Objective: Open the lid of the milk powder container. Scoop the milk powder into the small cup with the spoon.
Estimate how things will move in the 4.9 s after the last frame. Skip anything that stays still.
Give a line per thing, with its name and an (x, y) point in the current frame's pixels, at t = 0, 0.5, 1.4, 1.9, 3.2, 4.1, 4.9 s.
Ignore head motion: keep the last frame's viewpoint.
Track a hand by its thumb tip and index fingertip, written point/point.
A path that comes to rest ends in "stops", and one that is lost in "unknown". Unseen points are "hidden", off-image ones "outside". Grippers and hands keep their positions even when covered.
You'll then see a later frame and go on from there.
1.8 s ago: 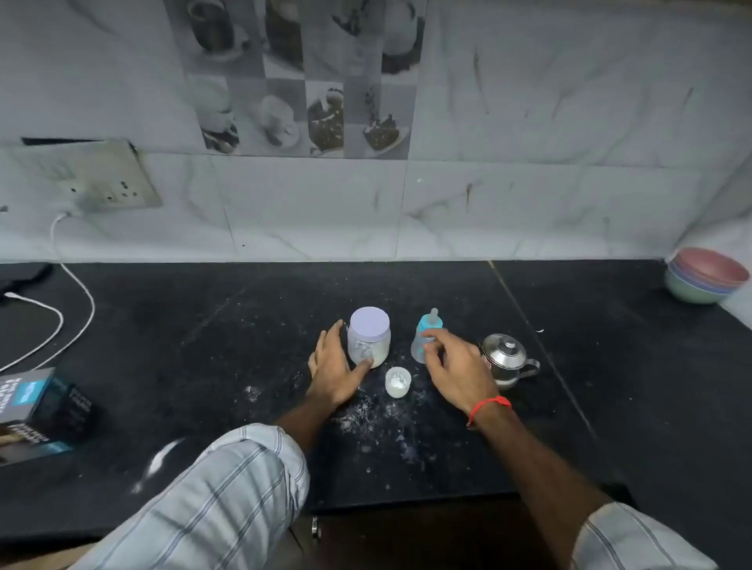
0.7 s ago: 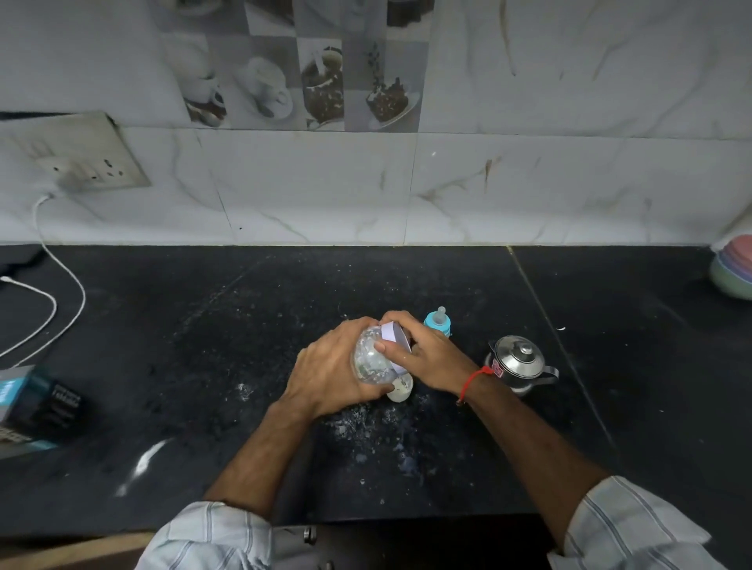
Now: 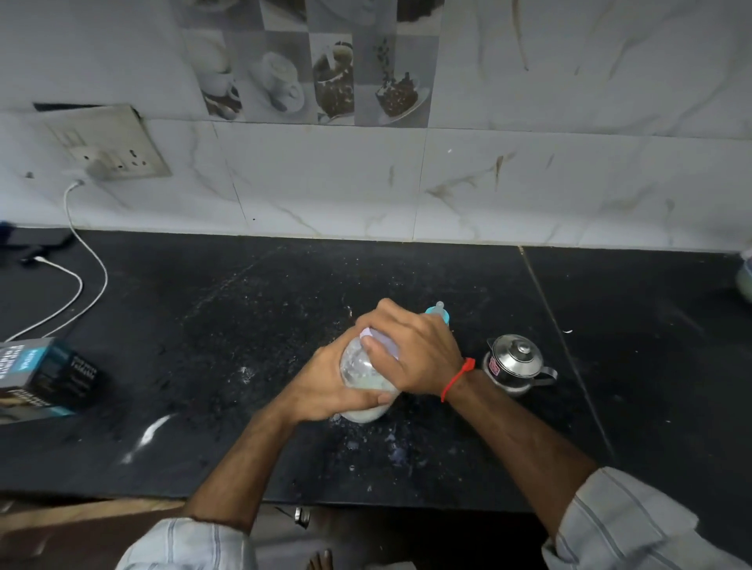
clear milk powder jar: (367, 369) (358, 365) (311, 351) (338, 357) (355, 370) (334, 361) (326, 364)
lavender jar lid: (380, 342) (380, 347) (379, 417) stops
pale green measuring spoon: hidden hidden (320, 344) (343, 362) hidden (408, 347) (402, 360)
left hand: (390, 394)/(383, 329) (385, 408)/(351, 300) (332, 388)/(301, 316) (353, 400)/(335, 318) (378, 417)/(361, 326) (353, 405)/(329, 327) (344, 405)/(317, 327)
right hand: (367, 333)/(364, 326) (369, 359)/(354, 300) (363, 444)/(383, 415) (400, 376)/(403, 378) (374, 379)/(382, 386) (430, 346)/(430, 351) (419, 378)/(420, 369)

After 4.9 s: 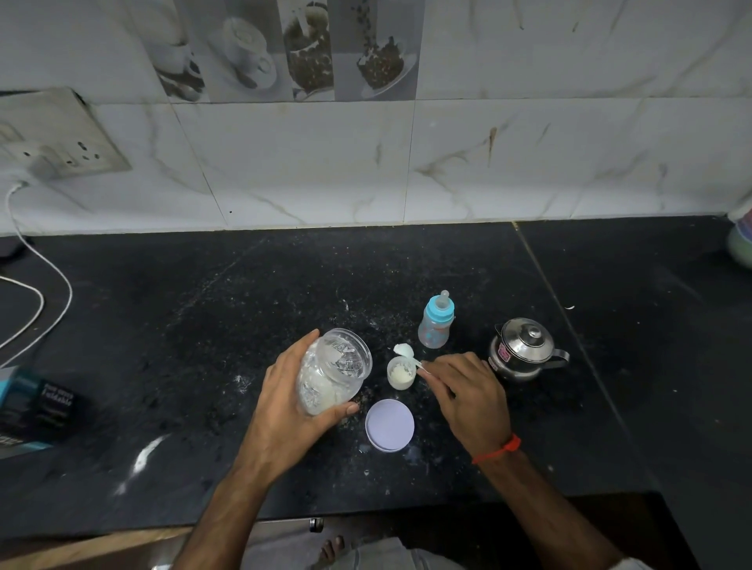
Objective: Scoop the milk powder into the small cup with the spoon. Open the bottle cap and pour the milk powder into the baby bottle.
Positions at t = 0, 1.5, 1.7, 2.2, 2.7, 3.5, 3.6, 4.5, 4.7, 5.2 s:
clear milk powder jar: (333, 371) (357, 382) (361, 380) (336, 371) (339, 373) (340, 362) stops
pale green measuring spoon: (410, 356) hidden (372, 378) (419, 339) (410, 349) (346, 359) stops
small translucent cup: (401, 373) (401, 373) (401, 373) (401, 373) (401, 373) (401, 373) (401, 373) (393, 374) (413, 371) (441, 385)
left hand: (356, 413)/(319, 332) (379, 426)/(363, 341) (375, 424)/(358, 341) (356, 409)/(322, 335) (362, 413)/(327, 337) (367, 392)/(327, 338) (371, 395)/(322, 334) (352, 384)/(307, 335) (358, 365)/(335, 324) (451, 329)/(428, 292)
right hand: (430, 374)/(431, 364) (376, 402)/(382, 396) (379, 372)/(382, 376) (444, 350)/(446, 353) (434, 357)/(434, 361) (414, 376)/(426, 356) (411, 377)/(427, 349) (385, 391)/(389, 355) (402, 386)/(411, 356) (428, 396)/(440, 368)

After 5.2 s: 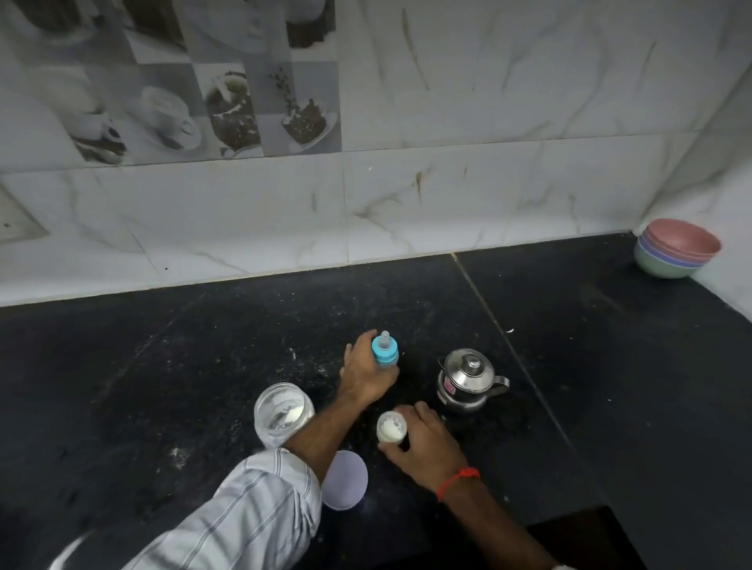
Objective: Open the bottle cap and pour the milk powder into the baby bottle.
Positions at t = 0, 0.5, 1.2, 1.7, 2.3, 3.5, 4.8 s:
small translucent cup: (391, 428) (391, 434) (391, 434) (391, 434) (391, 434) (371, 396) (372, 392)
clear baby bottle: (383, 367) (355, 414) (329, 490) (348, 485) (317, 474) (353, 451) (363, 433)
blue bottle cap with nipple: (384, 347) (354, 380) (359, 464) (389, 464) (432, 450) hidden (424, 474)
left hand: (397, 368)/(373, 332) (382, 402)/(353, 373) (369, 508)/(367, 462) (382, 519)/(369, 451) (348, 493)/(322, 446) (383, 463)/(354, 421) (395, 445)/(363, 401)
right hand: (380, 441)/(391, 410) (391, 412)/(398, 385) (353, 491)/(337, 440) (387, 492)/(362, 452) (423, 480)/(418, 428) (389, 411)/(358, 385) (397, 406)/(362, 387)

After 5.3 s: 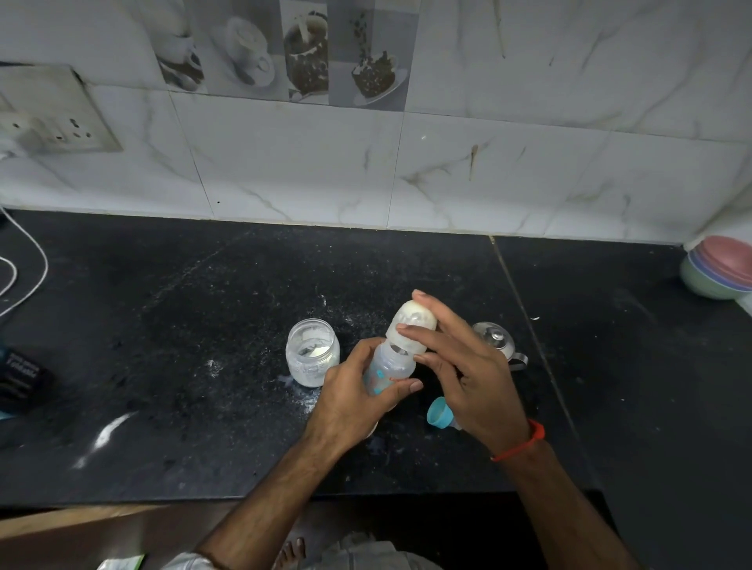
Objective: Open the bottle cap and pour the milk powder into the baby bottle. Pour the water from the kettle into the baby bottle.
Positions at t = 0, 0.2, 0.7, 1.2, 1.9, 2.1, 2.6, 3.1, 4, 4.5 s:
small translucent cup: (411, 327) (408, 330) (418, 325) (408, 328) (408, 331) (427, 324) (387, 344) (382, 359) stops
clear baby bottle: (388, 369) (388, 369) (391, 366) (389, 368) (383, 372) (370, 372) (328, 371) (333, 373) (422, 365) (433, 373)
small steel kettle: (495, 343) (495, 343) (495, 343) (495, 343) (495, 343) (495, 343) (495, 343) (495, 343) (494, 351) (539, 350)
left hand: (419, 381)/(391, 340) (420, 380)/(391, 340) (420, 379)/(393, 339) (421, 382)/(392, 341) (414, 389)/(389, 348) (400, 388)/(376, 350) (358, 385)/(336, 351) (362, 389)/(341, 351) (451, 381)/(425, 342) (461, 388)/(439, 354)
right hand: (428, 346)/(405, 319) (428, 348)/(400, 328) (437, 345)/(414, 322) (420, 354)/(408, 321) (412, 358)/(410, 320) (431, 331)/(440, 308) (374, 355)/(386, 326) (371, 380)/(386, 338) (507, 351)/(511, 364) (546, 336)/(547, 338)

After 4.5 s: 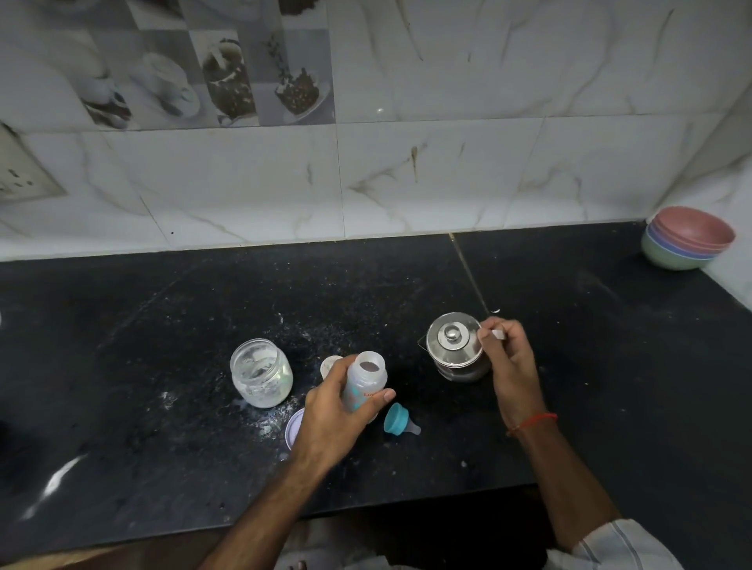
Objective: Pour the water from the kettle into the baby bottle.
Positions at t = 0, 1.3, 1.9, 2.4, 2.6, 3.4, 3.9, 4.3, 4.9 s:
clear baby bottle: (364, 381) (383, 396) (386, 401) (388, 400) (388, 399) (388, 399) (383, 391) (370, 385) (319, 384)
small steel kettle: (457, 347) (404, 352) (412, 343) (407, 336) (406, 333) (407, 329) (415, 348) (430, 365) (444, 368)
left hand: (393, 393)/(371, 361) (405, 414)/(388, 372) (407, 418)/(390, 377) (409, 418)/(393, 377) (408, 417)/(392, 375) (410, 416)/(393, 376) (411, 407)/(393, 368) (396, 399)/(378, 364) (342, 390)/(321, 362)
right hand: (480, 330)/(482, 331) (421, 328)/(434, 334) (427, 322)/(439, 327) (420, 316)/(432, 318) (417, 313)/(429, 315) (416, 315)/(427, 316) (426, 329)/(440, 341) (458, 342)/(466, 357) (474, 370)/(491, 367)

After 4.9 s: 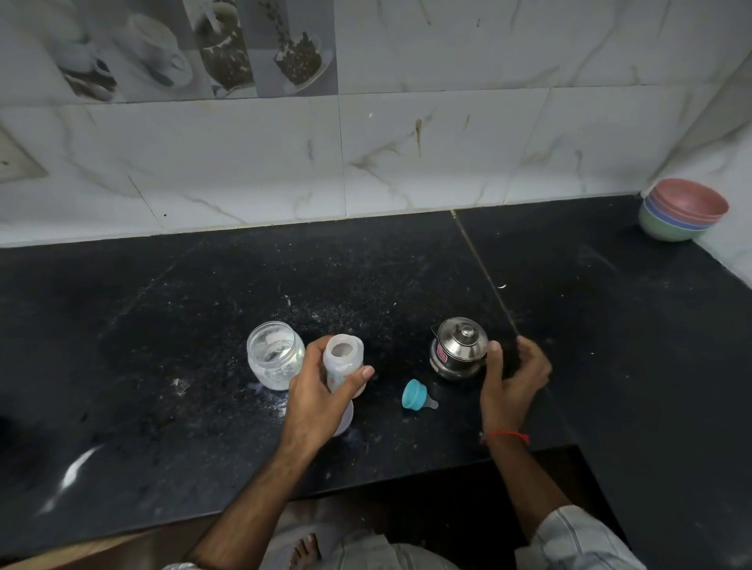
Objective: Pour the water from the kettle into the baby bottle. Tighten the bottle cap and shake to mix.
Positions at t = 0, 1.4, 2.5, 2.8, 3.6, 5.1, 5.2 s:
clear baby bottle: (343, 363) (326, 401) (404, 411) (452, 447) (444, 429) (456, 388) (436, 415)
blue bottle cap with nipple: (417, 396) (334, 393) (434, 398) (493, 426) (487, 419) (537, 394) (472, 392)
left hand: (368, 368)/(342, 342) (357, 426)/(354, 377) (442, 440)/(417, 381) (483, 470)/(418, 358) (455, 457)/(387, 324) (354, 373)/(355, 341) (355, 375)/(357, 343)
right hand: (492, 344)/(507, 340) (353, 403)/(331, 371) (422, 402)/(443, 349) (465, 432)/(464, 354) (435, 445)/(470, 348) (457, 392)/(553, 325) (427, 383)/(484, 321)

